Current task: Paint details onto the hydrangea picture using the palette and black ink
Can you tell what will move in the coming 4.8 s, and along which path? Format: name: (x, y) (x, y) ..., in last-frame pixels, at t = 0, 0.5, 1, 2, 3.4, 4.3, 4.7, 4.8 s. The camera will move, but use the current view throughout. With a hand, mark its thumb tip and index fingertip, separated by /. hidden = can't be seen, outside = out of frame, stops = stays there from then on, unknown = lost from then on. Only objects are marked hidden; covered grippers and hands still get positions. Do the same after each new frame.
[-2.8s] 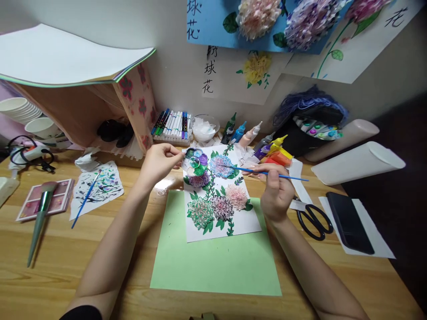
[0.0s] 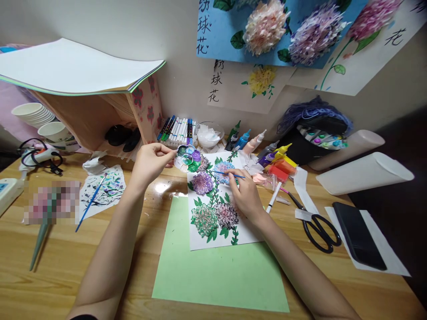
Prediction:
small flower-shaped paint palette: (187, 159) (187, 159) (188, 159) (188, 159) (199, 168) (200, 169) (197, 166) (195, 164)
thin blue paintbrush: (230, 174) (230, 175) (230, 174) (231, 174) (239, 178) (242, 176) (253, 176) (242, 171)
left hand: (181, 153)/(175, 156) (180, 153)/(174, 156) (181, 153)/(175, 156) (181, 152)/(176, 156) (194, 160)/(189, 164) (193, 161)/(189, 165) (191, 159)/(185, 163) (188, 157)/(182, 161)
right hand: (230, 175)/(222, 174) (230, 175)/(222, 174) (230, 175)/(222, 174) (231, 174)/(224, 173) (242, 179)/(231, 176) (245, 177)/(233, 173) (253, 175)/(243, 174) (247, 173)/(238, 174)

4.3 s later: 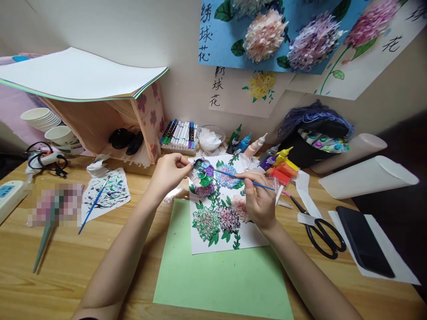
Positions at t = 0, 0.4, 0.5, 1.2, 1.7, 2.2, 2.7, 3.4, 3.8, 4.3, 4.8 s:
small flower-shaped paint palette: (202, 172) (199, 170) (197, 167) (195, 166) (195, 166) (199, 169) (200, 172) (195, 167) stops
thin blue paintbrush: (244, 180) (254, 180) (243, 175) (232, 177) (232, 177) (249, 182) (243, 180) (233, 177) stops
left hand: (195, 164)/(191, 168) (193, 162)/(187, 166) (190, 160)/(184, 164) (188, 159)/(182, 164) (188, 159)/(183, 163) (191, 161)/(186, 166) (194, 164)/(188, 168) (190, 159)/(183, 164) stops
right hand: (246, 181)/(234, 177) (255, 179)/(244, 178) (249, 176)/(239, 177) (235, 176)/(227, 178) (233, 177)/(226, 177) (253, 182)/(241, 181) (248, 181)/(237, 181) (236, 176)/(230, 178) stops

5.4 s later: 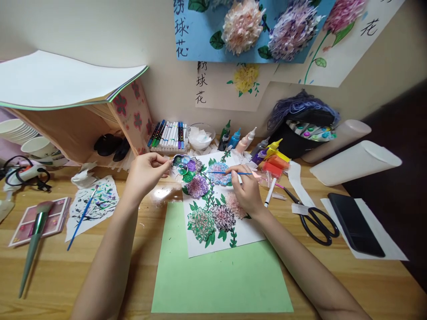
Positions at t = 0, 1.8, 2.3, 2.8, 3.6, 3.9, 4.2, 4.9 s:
small flower-shaped paint palette: (185, 168) (189, 199) (209, 212) (212, 216) (173, 207) stops
thin blue paintbrush: (228, 173) hidden hidden (297, 231) (242, 196) (239, 200) (235, 203) (233, 204)
left hand: (175, 162)/(170, 167) (173, 202)/(162, 196) (197, 201)/(185, 204) (200, 201)/(191, 206) (165, 201)/(161, 204) stops

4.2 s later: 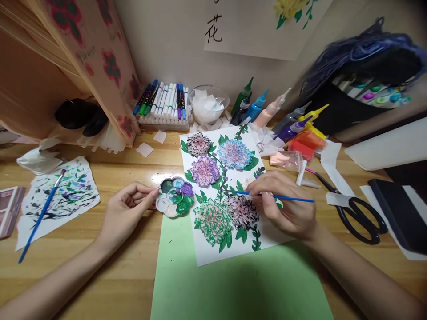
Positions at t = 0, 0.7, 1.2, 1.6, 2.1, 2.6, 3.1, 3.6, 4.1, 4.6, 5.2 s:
thin blue paintbrush: (270, 196) (269, 198) (272, 199) (269, 201) (273, 201) (269, 196) (273, 198) (268, 196) (273, 193) (242, 209) (230, 214)
right hand: (262, 195)/(251, 198) (263, 196)/(252, 201) (263, 197)/(250, 202) (260, 199)/(249, 204) (260, 198)/(250, 201) (261, 195)/(250, 198) (262, 196)/(251, 199) (261, 195)/(250, 198) (263, 189)/(252, 194) (239, 212)/(221, 210) (226, 215)/(208, 214)

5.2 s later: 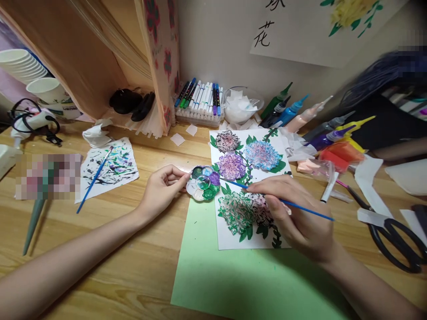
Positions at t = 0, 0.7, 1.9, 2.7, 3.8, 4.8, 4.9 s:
thin blue paintbrush: (270, 197) (316, 195) (309, 196) (312, 197) (325, 194) (265, 193) (260, 192)
right hand: (265, 198)/(249, 194) (306, 194)/(296, 195) (302, 195)/(292, 196) (302, 195)/(292, 196) (319, 190)/(300, 189) (259, 194)/(245, 189) (258, 194)/(242, 189)

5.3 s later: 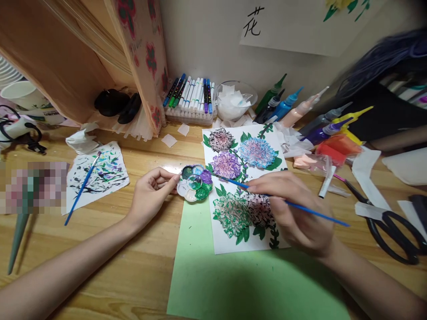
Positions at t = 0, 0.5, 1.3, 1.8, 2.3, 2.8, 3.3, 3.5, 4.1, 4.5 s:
thin blue paintbrush: (274, 197) (330, 172) (309, 186) (308, 186) (309, 187) (314, 187) (307, 188) (312, 188) (306, 187) (315, 188)
right hand: (267, 198)/(249, 194) (325, 168)/(307, 174) (299, 186)/(288, 184) (299, 185)/(288, 185) (298, 185)/(287, 185) (301, 186)/(291, 184) (296, 187)/(285, 186) (299, 186)/(290, 186) (297, 186)/(286, 185) (300, 186)/(289, 184)

